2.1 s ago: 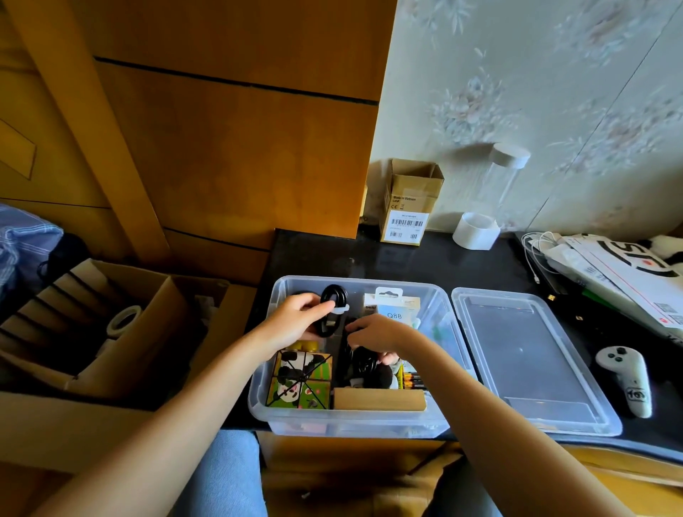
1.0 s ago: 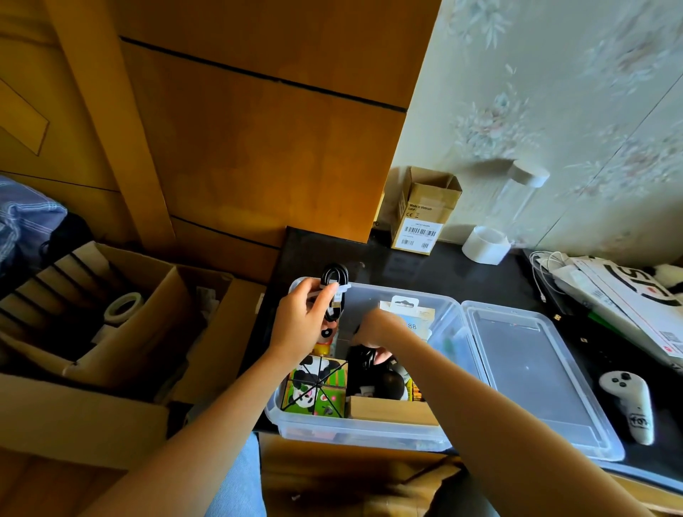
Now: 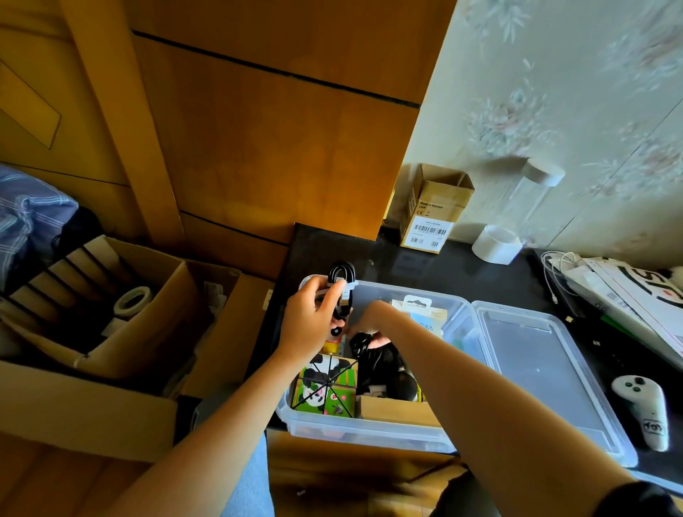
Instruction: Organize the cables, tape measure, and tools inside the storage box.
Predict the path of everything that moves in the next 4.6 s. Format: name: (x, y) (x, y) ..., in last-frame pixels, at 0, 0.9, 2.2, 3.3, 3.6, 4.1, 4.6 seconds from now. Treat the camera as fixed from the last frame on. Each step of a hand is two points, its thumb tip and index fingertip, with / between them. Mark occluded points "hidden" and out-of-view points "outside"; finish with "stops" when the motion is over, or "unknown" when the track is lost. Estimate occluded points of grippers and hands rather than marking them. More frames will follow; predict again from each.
coiled black cable with white tie: (341, 287) (343, 290) (363, 302) (360, 332) stops
black cable bundle: (368, 352) hidden (388, 351) (388, 351) (388, 351) (388, 351) (392, 343)
left hand: (339, 284)/(339, 288) (341, 286)/(342, 286) (357, 305)/(356, 299) (353, 316)/(365, 313) (357, 342)/(360, 350) (369, 354)/(358, 349) (371, 355)/(360, 351)
right hand: (345, 330)/(353, 327) (367, 342)/(355, 322) (361, 313)/(352, 293) (371, 329)/(375, 328) (409, 328)/(408, 341) (410, 351)/(409, 337) (390, 349)/(388, 338)

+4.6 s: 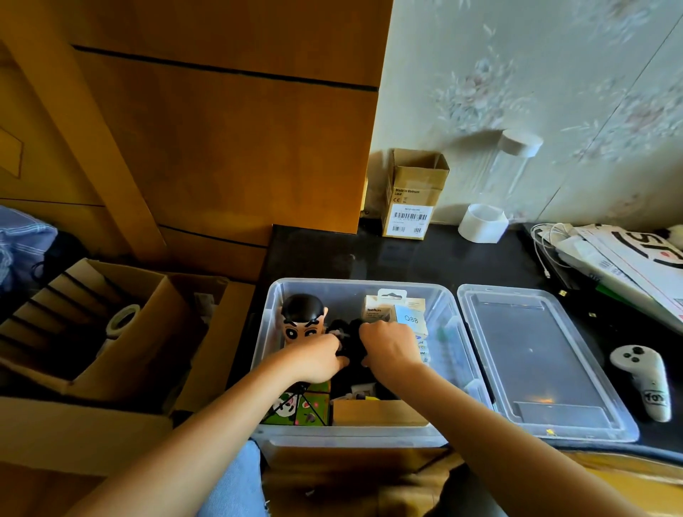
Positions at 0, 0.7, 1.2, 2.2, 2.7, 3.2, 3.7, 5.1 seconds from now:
black cable bundle: (357, 343) (371, 342) (370, 337) (367, 344) stops
yellow utility knife: hidden (370, 399) (370, 399) (382, 394) (360, 354) (387, 350) (440, 347) (447, 324)
round black object: (386, 391) (386, 391) (390, 384) (412, 377) (406, 382) (394, 394) stops
left hand: (349, 355)/(340, 351) (376, 355)/(351, 317) (370, 344)/(347, 319) (375, 393)/(370, 389) (342, 330)/(349, 335) (366, 315)/(371, 326) (415, 362)/(412, 378) (433, 409)/(435, 402)
right hand: (369, 346)/(366, 335) (406, 356)/(421, 359) (372, 383)/(407, 383) (414, 380)/(421, 368) (396, 382)/(422, 387) (377, 346)/(379, 345) (431, 334)/(447, 352) (440, 322)/(448, 327)

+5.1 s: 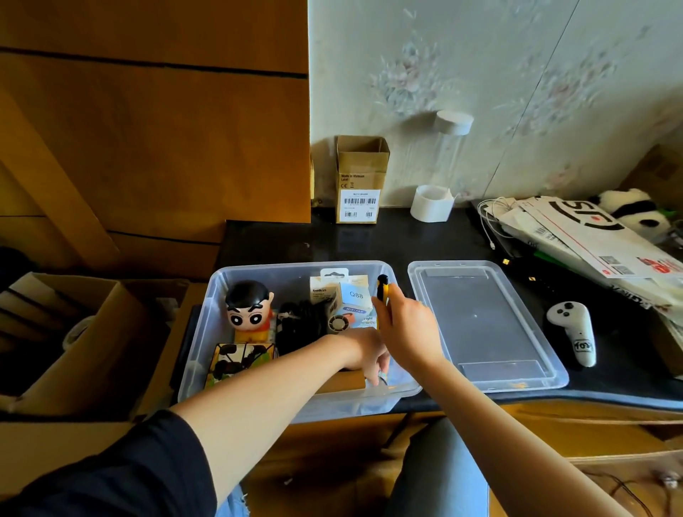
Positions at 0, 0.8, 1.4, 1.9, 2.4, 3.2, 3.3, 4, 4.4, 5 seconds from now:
yellow utility knife: (383, 295) (385, 272) (353, 292) (338, 294) (374, 316) (375, 354) (373, 348) (369, 316) (371, 333) (374, 362)
small clear round jar: (380, 381) (303, 333) (294, 350) (304, 338) (310, 342) (304, 349) (305, 347) (295, 350) (294, 349) (293, 344)
small blue Q88 box: (354, 298) (354, 298) (336, 297) (323, 297) (329, 301) (325, 301) (325, 301) (330, 296) stops
left hand: (378, 377)/(382, 371) (303, 318)/(312, 331) (297, 337)/(298, 334) (302, 324)/(303, 330) (308, 331)/(303, 346) (305, 335)/(290, 351) (307, 333)/(296, 348) (290, 339)/(293, 340) (290, 337)/(293, 340) (287, 334)/(294, 331)
right hand: (376, 293)/(385, 298) (380, 281)/(378, 302) (346, 298)/(342, 306) (332, 299)/(327, 314) (370, 304)/(380, 314) (378, 324)/(372, 318) (380, 323)/(376, 322) (367, 347)/(360, 346) (358, 337)/(357, 341) (367, 336)/(366, 341)

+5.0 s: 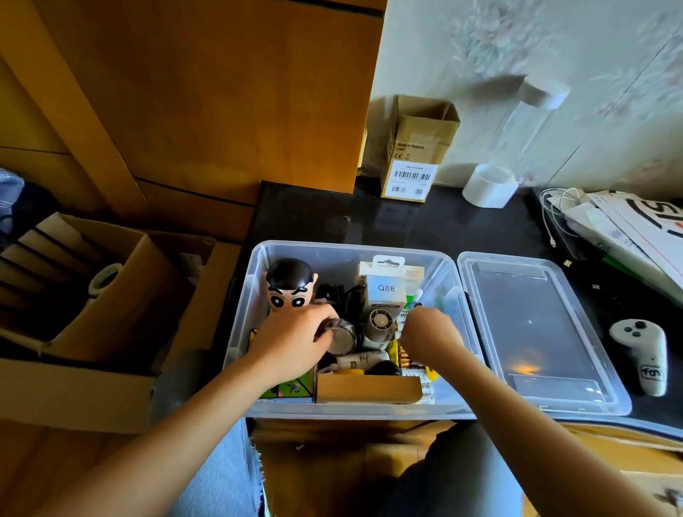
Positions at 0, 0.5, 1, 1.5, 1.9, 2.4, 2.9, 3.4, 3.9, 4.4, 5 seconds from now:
yellow utility knife: (429, 369) (440, 356) stops
round black object: (383, 369) (381, 369) (419, 362) stops
small clear round jar: (338, 337) (336, 336) (344, 337) (333, 311) (335, 313) (339, 328) (340, 320) (333, 291) (335, 294) (337, 301) (345, 337)
white cylindrical gadget with strap: (362, 360) (362, 360) (362, 360) (341, 361) (371, 357) (383, 354) stops
yellow tape measure: hidden hidden (347, 371) (347, 371) (347, 371) (347, 371) (347, 371) (347, 371) (339, 369) (392, 329) (399, 306)
left hand: (333, 325)/(341, 322) (328, 326)/(346, 321) (342, 323)/(360, 313) (326, 301)/(344, 296) (330, 302)/(346, 299) (337, 316)/(353, 311) (339, 306)/(350, 298) (329, 278)/(336, 271) (331, 280)/(337, 271) (330, 290)/(344, 280) (344, 326)/(352, 317)
right hand: (415, 334)/(416, 341) (382, 376)/(392, 366) (424, 343)/(415, 343) (341, 360)/(314, 354) (348, 342)/(377, 350) (405, 321)/(422, 328) (382, 314)/(384, 313) (372, 325)/(372, 337) (355, 360)/(341, 357) (388, 318)/(388, 304) (405, 297)/(401, 288)

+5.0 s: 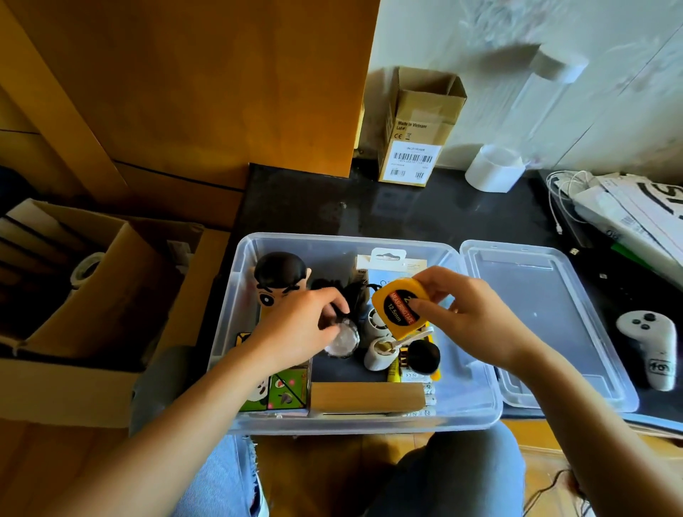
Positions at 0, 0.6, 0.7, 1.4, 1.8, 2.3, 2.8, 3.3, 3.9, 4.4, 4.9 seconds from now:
round black object: (423, 357) (423, 357) (423, 357) (423, 357) (423, 357) (422, 358) (418, 362) (355, 334) (330, 362) (337, 355) (335, 355)
small clear round jar: (341, 338) (342, 363) (342, 363) (334, 355) stops
yellow tape measure: (401, 307) (391, 313) (395, 314) (408, 326) (389, 309) (337, 307) (334, 304) (319, 288) stops
left hand: (340, 326)/(350, 316) (315, 319)/(320, 333) (324, 340)/(322, 349) (312, 347)/(309, 350) (389, 344)/(391, 287) (351, 309)/(340, 286) (348, 307)/(335, 280) (334, 287)/(320, 274) stops
right hand: (408, 297)/(403, 286) (396, 301)/(392, 288) (400, 301)/(397, 289) (413, 313)/(412, 294) (399, 307)/(400, 294) (436, 363)/(434, 359) (429, 361)/(433, 364) (347, 349)/(345, 307) (331, 361)/(333, 350) (328, 370)/(358, 369) (326, 371)/(355, 365)

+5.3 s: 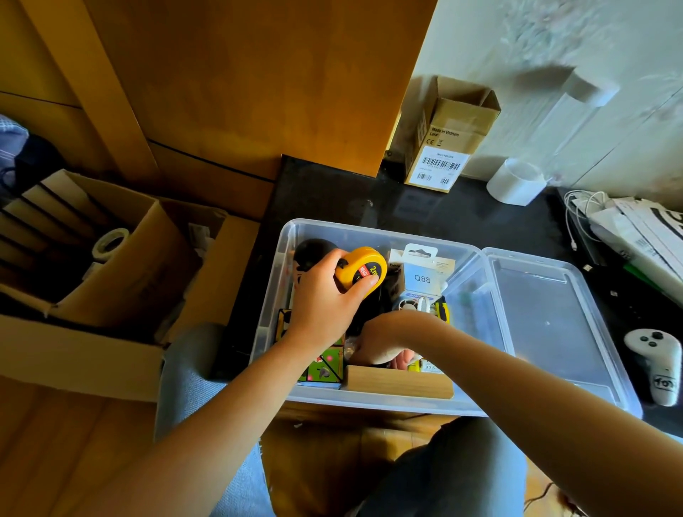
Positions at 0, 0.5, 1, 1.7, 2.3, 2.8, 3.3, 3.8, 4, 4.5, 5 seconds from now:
white cylindrical gadget with strap: (407, 349) (407, 349) (407, 349) (407, 349) (394, 355) (403, 344) (407, 346) (410, 346) (410, 345) (403, 343) (411, 338)
yellow tape measure: (361, 271) (361, 271) (360, 272) (370, 280) (376, 290) (375, 291) (382, 338) (372, 355) (368, 360) (367, 364) (378, 356)
left hand: (375, 272)/(361, 260) (375, 272)/(359, 258) (373, 272)/(358, 258) (380, 283)/(376, 265) (386, 293)/(387, 276) (384, 294)/(385, 279) (390, 343)/(392, 338) (371, 355)/(362, 353) (367, 363)/(359, 357) (358, 349)/(363, 352) (382, 356)/(381, 341)
right hand: (351, 359)/(376, 363) (354, 346)/(366, 338) (351, 339)/(352, 312) (433, 311)/(438, 316) (426, 349)/(427, 351) (412, 328)/(422, 334) (416, 331)/(428, 338) (458, 329)/(442, 316) (465, 322)/(444, 309) (435, 358)/(416, 325) (411, 339)/(416, 336)

